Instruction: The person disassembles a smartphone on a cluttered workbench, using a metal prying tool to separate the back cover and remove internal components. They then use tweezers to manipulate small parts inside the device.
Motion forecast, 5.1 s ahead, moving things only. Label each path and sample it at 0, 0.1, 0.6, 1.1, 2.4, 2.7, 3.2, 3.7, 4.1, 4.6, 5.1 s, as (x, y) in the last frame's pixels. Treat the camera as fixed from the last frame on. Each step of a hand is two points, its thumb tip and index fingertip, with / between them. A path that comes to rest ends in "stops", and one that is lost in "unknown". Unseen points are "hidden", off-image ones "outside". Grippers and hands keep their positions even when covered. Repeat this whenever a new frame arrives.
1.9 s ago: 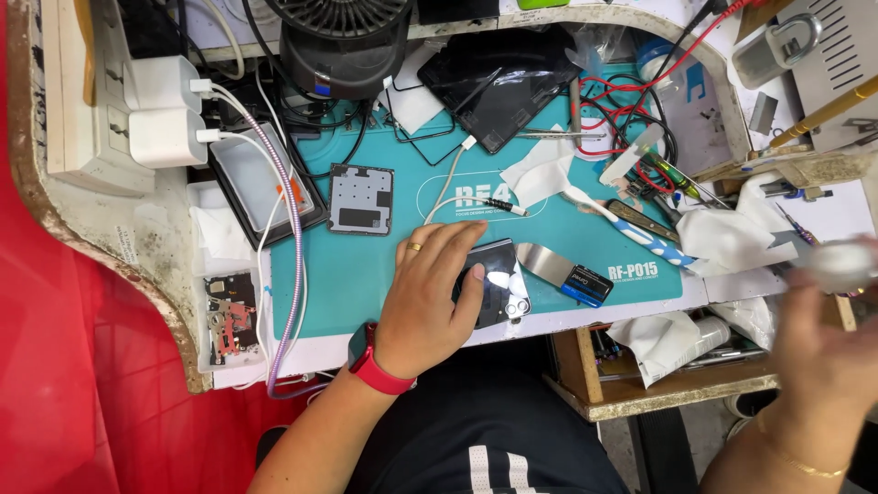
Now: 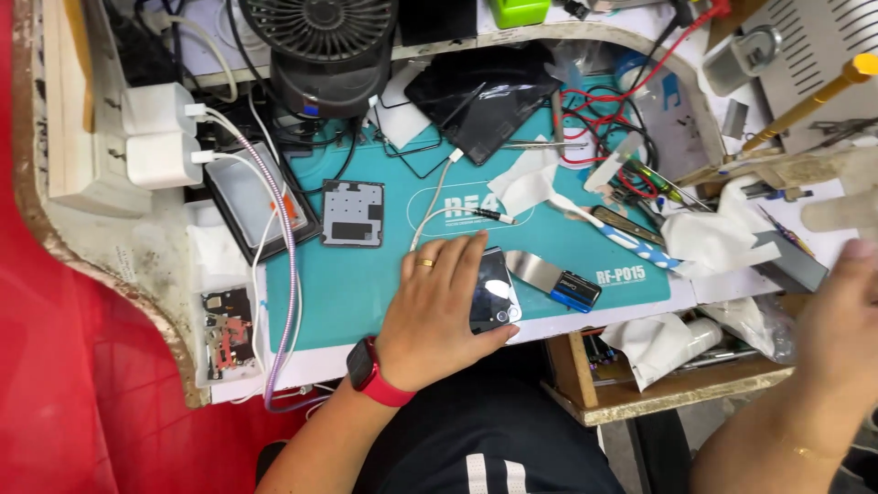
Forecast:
black folding smartphone: (486, 291) (485, 291) (486, 290) (469, 273) (489, 273) stops
metal prying tool with blue-black handle: (554, 281) (554, 281) (543, 272) (555, 261) (556, 287) (553, 288) (551, 290) (541, 295) (557, 277) (555, 276) (549, 269)
left hand: (517, 330)/(485, 236) (515, 329)/(487, 239) (501, 316)/(491, 232) (502, 296)/(460, 216) (500, 300)/(488, 237) (499, 301)/(487, 236) (499, 300)/(485, 236) (502, 299)/(487, 241) (502, 301)/(490, 241) (499, 302)/(494, 241) (501, 309)/(490, 238)

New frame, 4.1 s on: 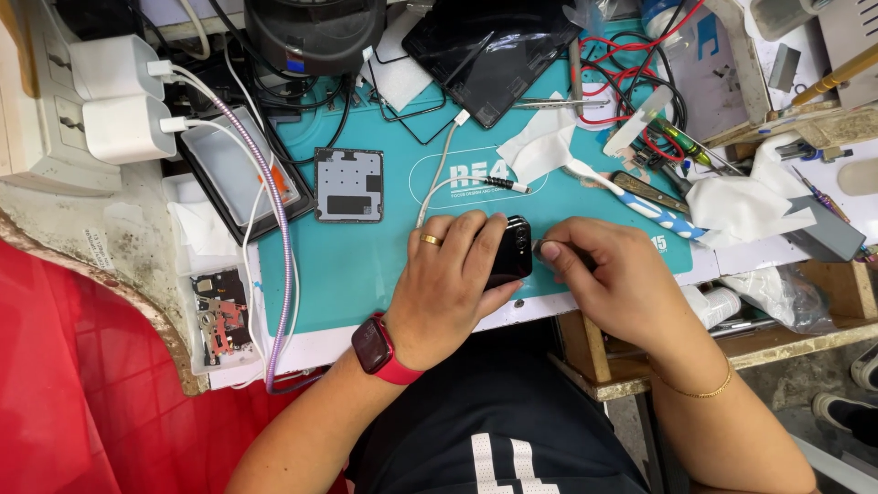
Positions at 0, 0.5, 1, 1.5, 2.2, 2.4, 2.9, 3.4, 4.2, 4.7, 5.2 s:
clear squeeze bottle: (859, 177) (859, 177) (859, 177) (859, 177) (627, 234) (628, 226) outside outside stops
left hand: (513, 279)/(503, 215) (511, 280)/(507, 216) (513, 288)/(502, 212) (520, 292)/(497, 214) (518, 290)/(490, 200) (517, 289)/(489, 200) (519, 292)/(494, 205) (516, 287)/(499, 204) (499, 280)/(506, 215) (499, 281)/(506, 213) (504, 287)/(499, 211)
right hand: (551, 241)/(547, 258) (543, 234)/(545, 255) (546, 234)/(544, 236) outside (644, 237)/(621, 211) (644, 222)/(614, 203) outside outside (537, 244)/(535, 261) (534, 250)/(532, 265) (657, 165)/(646, 151)

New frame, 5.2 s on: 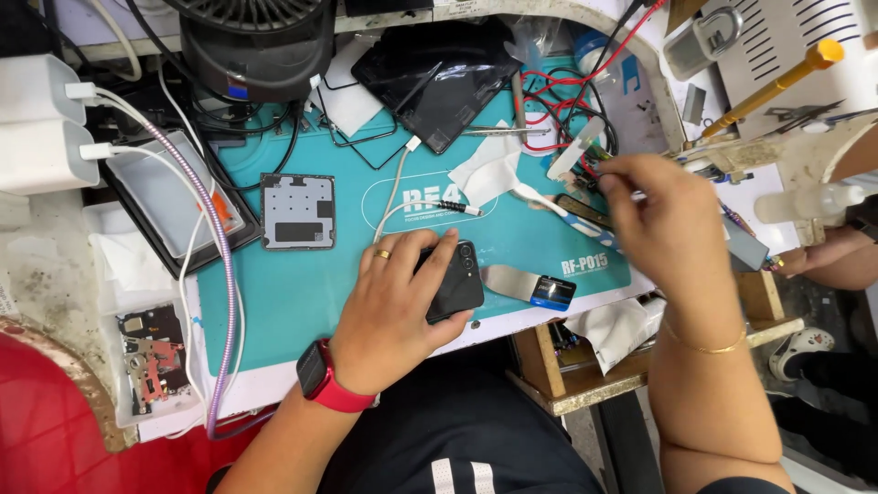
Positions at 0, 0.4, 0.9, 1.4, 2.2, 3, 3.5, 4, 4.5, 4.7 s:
thin pink and clear plastic strip: hidden (558, 205) (570, 194) (586, 180) (516, 249) (420, 316) (399, 323) (388, 328) (408, 333) (428, 337)
crumpled white cloth: (613, 331) (613, 331) (613, 331) (613, 331) (613, 331) (631, 316) (648, 307) stops
metallic pink device: hidden hidden hidden hidden hidden hidden hidden hidden (574, 335) (580, 354)
left hand: (463, 310)/(455, 237) (471, 311)/(453, 237) (473, 312)/(454, 239) (471, 312)/(454, 241) (474, 302)/(467, 257) (407, 328)/(425, 337) (393, 336)/(399, 353) (384, 337)/(395, 348) (400, 340)/(405, 368) (418, 346)/(427, 359)
right hand: (597, 191)/(586, 178) (570, 215)/(569, 197) (541, 201)/(550, 200) (595, 162)/(593, 140) (540, 226)/(538, 231) (605, 353)/(598, 343) (603, 347)/(611, 337) (610, 330)/(607, 328) (587, 343)/(592, 326) (592, 354)/(590, 352)

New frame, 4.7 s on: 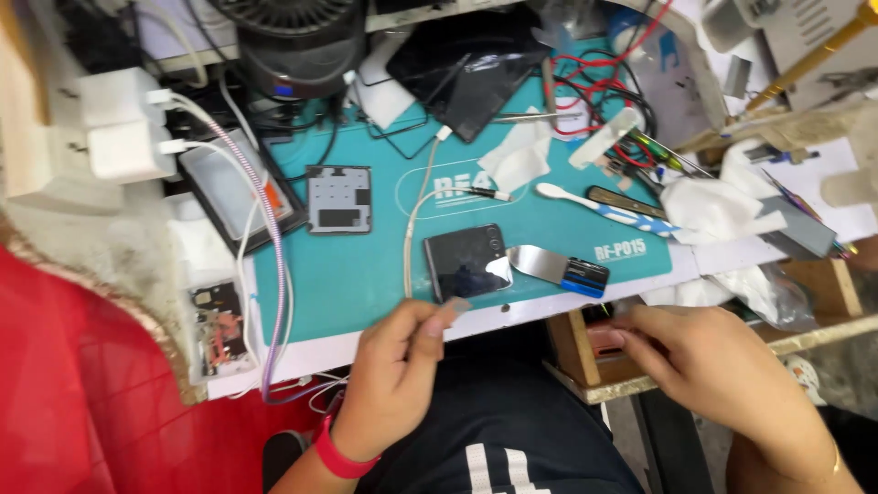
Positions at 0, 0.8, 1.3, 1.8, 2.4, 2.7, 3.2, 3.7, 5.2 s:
black folding smartphone: (468, 262) (474, 262) (480, 264) (479, 264) (481, 265) (479, 263) (477, 263) (482, 267) (491, 273)
metal prying tool with blue-black handle: (560, 270) (560, 270) hidden hidden hidden (545, 284) (582, 233) (588, 237) (588, 237)
thin pink and clear plastic strip: (447, 313) hidden hidden hidden (516, 268) (527, 267) (528, 266) (515, 272) hidden
left hand: (437, 320)/(447, 335) (498, 305)/(483, 227) (482, 295)/(492, 219) (483, 293)/(492, 219) (483, 293)/(495, 224) (481, 292)/(486, 217) (494, 291)/(481, 219) (491, 299)/(492, 230) (487, 300)/(495, 238)
right hand: (620, 340)/(619, 339) (556, 287)/(545, 256) (526, 253)/(525, 259) (525, 257)/(524, 264) (523, 254)/(517, 256) (553, 256)/(548, 238) (611, 230)/(599, 219) (515, 256)/(516, 266) (513, 241)/(517, 250)

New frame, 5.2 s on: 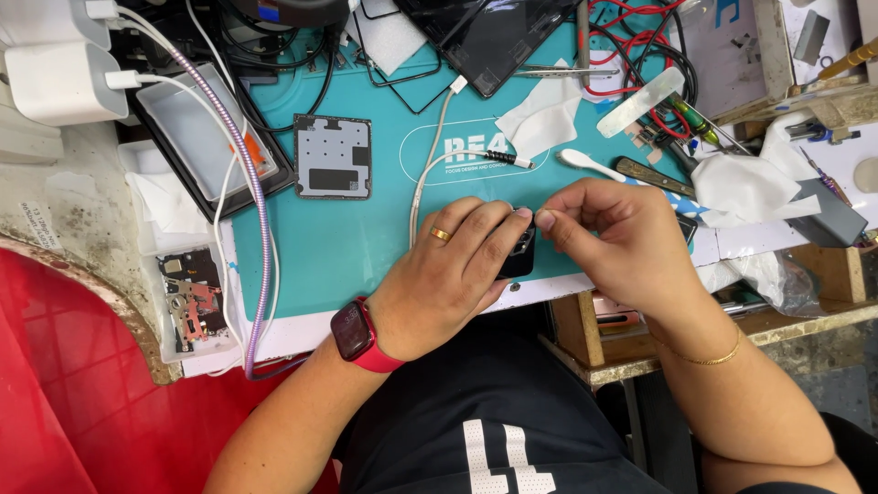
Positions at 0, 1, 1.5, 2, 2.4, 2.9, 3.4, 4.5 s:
black folding smartphone: (510, 250) (499, 252) (492, 233) (484, 234) (487, 233) (490, 234) stops
clear squeeze bottle: (867, 174) (867, 174) outside (789, 194) (646, 228) outside outside outside
thin pink and clear plastic strip: hidden (579, 274) (579, 274) (579, 274) (579, 274) (579, 274) (579, 274) (543, 265)
left hand: (503, 278)/(524, 212) (526, 287)/(485, 191) (504, 279)/(495, 186) (508, 271)/(481, 183) (508, 270)/(479, 181) (512, 272)/(478, 181) (515, 262)/(486, 176) (512, 271)/(480, 183)
right hand: (541, 216)/(543, 226) (613, 224)/(613, 214) outside unknown

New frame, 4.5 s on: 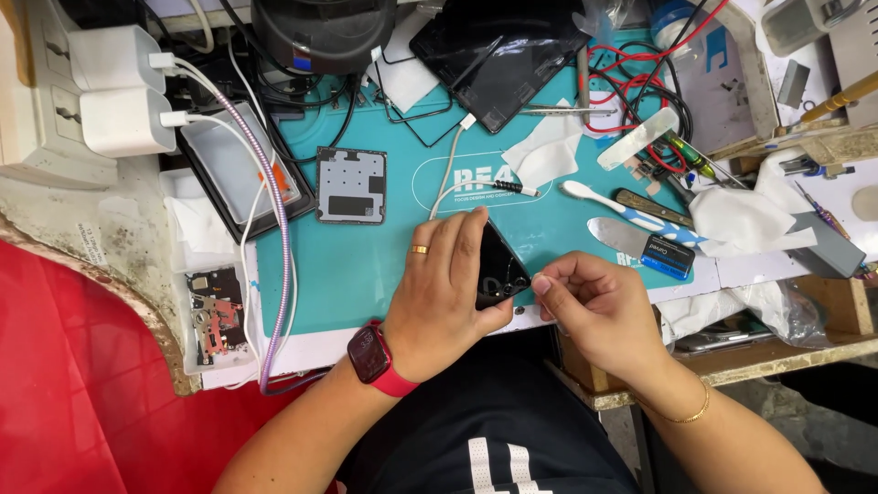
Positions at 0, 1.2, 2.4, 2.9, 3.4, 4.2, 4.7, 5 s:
black folding smartphone: (494, 265) (495, 276) (497, 278) (496, 281) (474, 256) (476, 278) (499, 270) (499, 272)
thin pink and clear plastic strip: (535, 291) (524, 302) (531, 290) (504, 248) (499, 220) (518, 245) (530, 259) (525, 263)
left hand: (513, 296)/(483, 213) (514, 314)/(492, 223) (512, 318)/(496, 228) (511, 322)/(496, 229) (510, 277)/(451, 205) (501, 328)/(462, 266) (531, 305)/(507, 272) (529, 300)/(505, 277)
right hand: (538, 280)/(539, 295) (529, 284)/(533, 298) (521, 262)/(527, 274) (511, 241)/(516, 249) (555, 214)/(531, 204) (503, 323)/(469, 222) (548, 304)/(553, 294) (549, 294)/(557, 294)

